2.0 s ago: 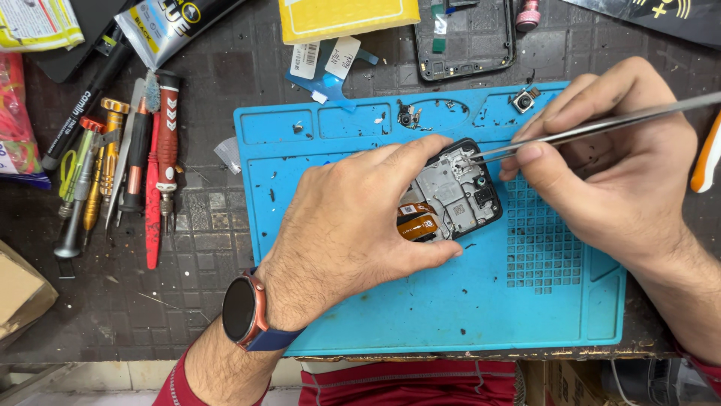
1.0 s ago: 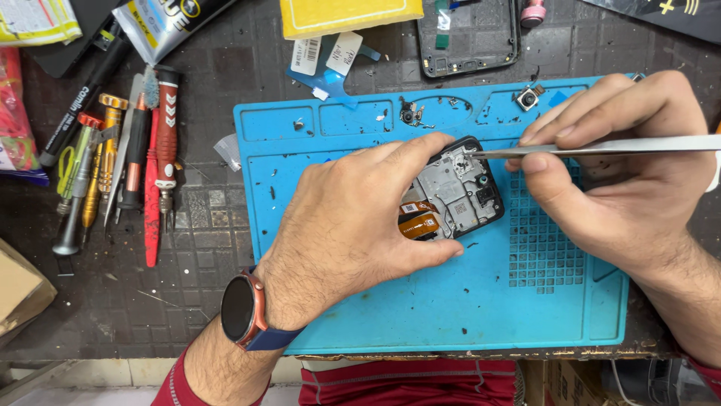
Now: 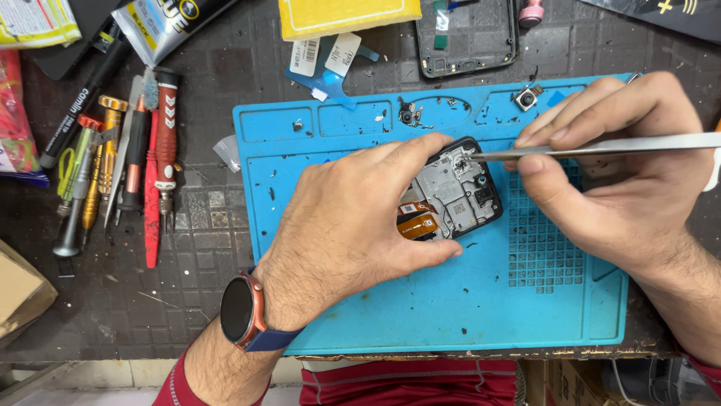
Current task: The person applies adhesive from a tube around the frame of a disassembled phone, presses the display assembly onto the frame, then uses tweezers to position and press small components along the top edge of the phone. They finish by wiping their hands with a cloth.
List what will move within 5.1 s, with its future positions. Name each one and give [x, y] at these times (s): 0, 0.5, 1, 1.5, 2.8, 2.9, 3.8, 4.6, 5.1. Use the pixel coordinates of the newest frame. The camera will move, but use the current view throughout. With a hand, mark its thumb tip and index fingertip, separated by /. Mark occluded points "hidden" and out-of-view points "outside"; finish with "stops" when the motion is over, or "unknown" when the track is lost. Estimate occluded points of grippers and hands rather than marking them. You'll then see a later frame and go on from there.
disassembled phone frame with orange flex cable: [410, 210] [408, 209] [410, 209] [405, 210] [405, 228] [410, 232] [423, 217] [448, 231] [449, 228]
long silver tweezers: [608, 148] [607, 146] [609, 143] [610, 130] [708, 21] [710, 21] [652, 63] [614, 91] [610, 106]
left hand: [455, 254]/[443, 141] [453, 254]/[442, 142] [454, 255]/[443, 142] [449, 252]/[439, 142] [429, 270]/[458, 176] [430, 273]/[462, 179] [457, 256]/[463, 152] [485, 240]/[465, 166] [427, 171]/[456, 154]
right hand: [526, 157]/[573, 133] [524, 155]/[570, 132] [526, 156]/[571, 130] [560, 140]/[607, 116] [695, 50]/[696, 42] [696, 47]/[694, 39] [618, 85]/[629, 61] [581, 111]/[593, 100] [562, 125]/[587, 104]

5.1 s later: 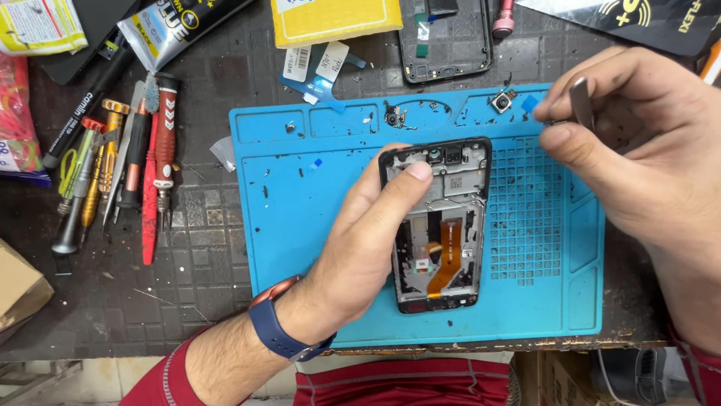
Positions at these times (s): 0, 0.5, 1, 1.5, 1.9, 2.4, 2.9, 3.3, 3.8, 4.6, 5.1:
disassembled phone frame with orange flex cable: [437, 228] [449, 222] [458, 229] [462, 231] [461, 234] [457, 235] [452, 237] [447, 239] [440, 239] stops
long silver tweezers: [584, 111] [558, 134] [558, 150] [551, 152] [548, 158] [564, 132] [549, 125] [619, 103] [603, 91] [598, 135] [598, 138]
small black earpiece speaker: hidden [517, 140] [504, 155] [496, 157] [493, 158] [488, 160] hidden hidden hidden hidden hidden
left hand: [414, 173]/[442, 157] [454, 167]/[467, 127] [483, 180]/[480, 128] [491, 180]/[495, 132] [490, 180]/[492, 141] [481, 164]/[482, 152] [479, 169]/[476, 153] [471, 169]/[467, 154] [462, 175]/[457, 155] [459, 173]/[445, 160] [461, 172]/[446, 158]
right hand: [541, 129]/[563, 109] [528, 145]/[539, 122] [517, 153]/[529, 140] [510, 153]/[518, 142] [505, 157]/[521, 125] [521, 149]/[524, 127] [521, 150]/[522, 126] [630, 84]/[596, 99] [538, 111]/[545, 115] [560, 129]/[581, 135] [554, 135]/[574, 137]

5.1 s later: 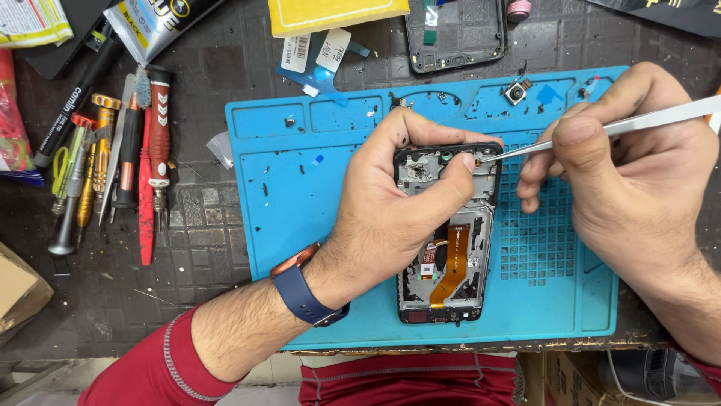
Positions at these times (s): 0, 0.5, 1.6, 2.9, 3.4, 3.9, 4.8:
disassembled phone frame with orange flex cable: [446, 233] [444, 233] [446, 233] [445, 236] [436, 247] stops
long silver tweezers: [614, 130] [628, 132] [612, 143] [603, 162] [611, 178] [606, 177] [605, 175]
left hand: [468, 166]/[452, 151] [468, 164]/[450, 151] [468, 164]/[447, 151] [474, 180]/[442, 153] [465, 190]/[433, 166] stops
right hand: [567, 127]/[588, 128] [591, 130]/[603, 125] [565, 141]/[581, 132] [558, 159]/[585, 145] [566, 173]/[602, 150] [554, 170]/[588, 154] [555, 173]/[589, 159]

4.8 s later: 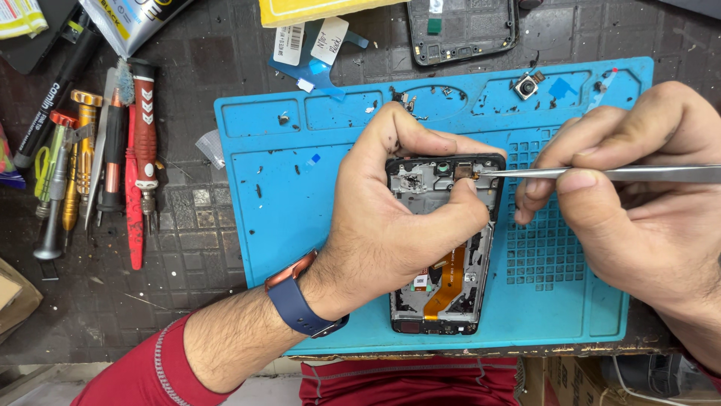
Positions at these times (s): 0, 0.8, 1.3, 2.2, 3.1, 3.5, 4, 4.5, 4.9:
long silver tweezers: [617, 174] [615, 213] [630, 229] [617, 183] [615, 186] [614, 189] [611, 187] stops
small black earpiece speaker: [463, 170] [459, 175] [455, 182] [452, 183] [457, 184] [458, 186] [461, 182] [459, 178] [454, 178]
left hand: [473, 188]/[433, 162] [470, 193]/[431, 163] [467, 199]/[428, 180] [462, 197]/[425, 176] [466, 198]/[420, 184] [461, 202]/[419, 187] [455, 197]/[415, 188] [455, 192]/[416, 185] [462, 190]/[410, 184]
right hand: [565, 171]/[601, 156] [548, 207]/[598, 182] [601, 238]/[622, 201] [560, 187]/[590, 161] [553, 184]/[585, 164] [552, 188]/[582, 169] [543, 187]/[575, 168] [544, 187]/[574, 163] [546, 183]/[576, 159]

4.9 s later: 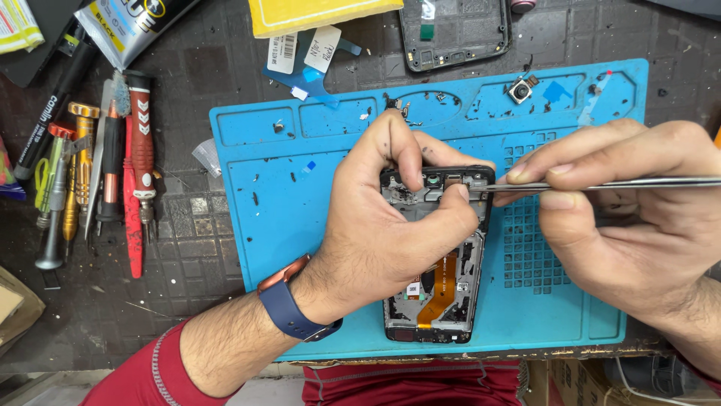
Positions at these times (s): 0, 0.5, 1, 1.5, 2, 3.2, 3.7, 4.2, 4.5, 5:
long silver tweezers: [608, 185] [609, 180] [611, 183] [612, 187] [606, 191] [608, 180] [608, 180] [609, 143] [609, 147] [607, 152]
left hand: [461, 192]/[409, 187] [461, 196]/[408, 189] [463, 195]/[408, 189] [461, 196]/[409, 189] [454, 197]/[408, 189] [454, 197]/[403, 189] [454, 195]/[404, 186] [459, 188]/[421, 166] [462, 188]/[428, 157] [461, 189]/[432, 155]
right hand: [545, 184]/[575, 161] [549, 181]/[577, 157] [553, 186]/[584, 165] [545, 186]/[576, 166] [540, 189]/[564, 175] [549, 183]/[580, 160] [552, 181]/[582, 160] [556, 162]/[593, 122] [547, 158]/[587, 126] [543, 163]/[582, 130]

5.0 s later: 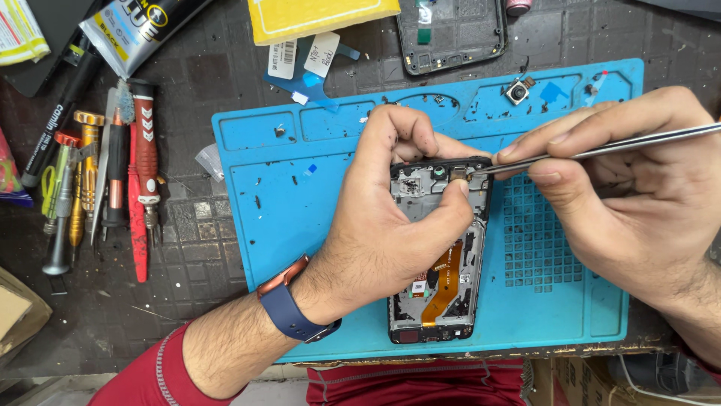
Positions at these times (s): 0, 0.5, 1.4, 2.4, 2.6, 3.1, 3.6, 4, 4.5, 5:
disassembled phone frame with orange flex cable: [437, 253] [437, 252] [431, 251] [429, 251] [429, 252] [428, 252] [423, 258] [422, 257] [432, 251] [430, 250]
left hand: [462, 189]/[432, 157] [461, 190]/[429, 156] [455, 187]/[422, 156] [449, 184]/[423, 153] [454, 171]/[425, 155] [453, 173]/[417, 160] [450, 172]/[412, 174] [439, 166]/[420, 163] [449, 167]/[419, 157] [448, 177]/[415, 160]
right hand: [543, 162]/[581, 129] [544, 160]/[581, 129] [534, 168]/[573, 146] [536, 167]/[587, 127] [535, 166]/[587, 127] [530, 161]/[578, 124] [530, 172]/[570, 137] [527, 186]/[551, 156] [526, 182]/[553, 151] [526, 177]/[542, 158]

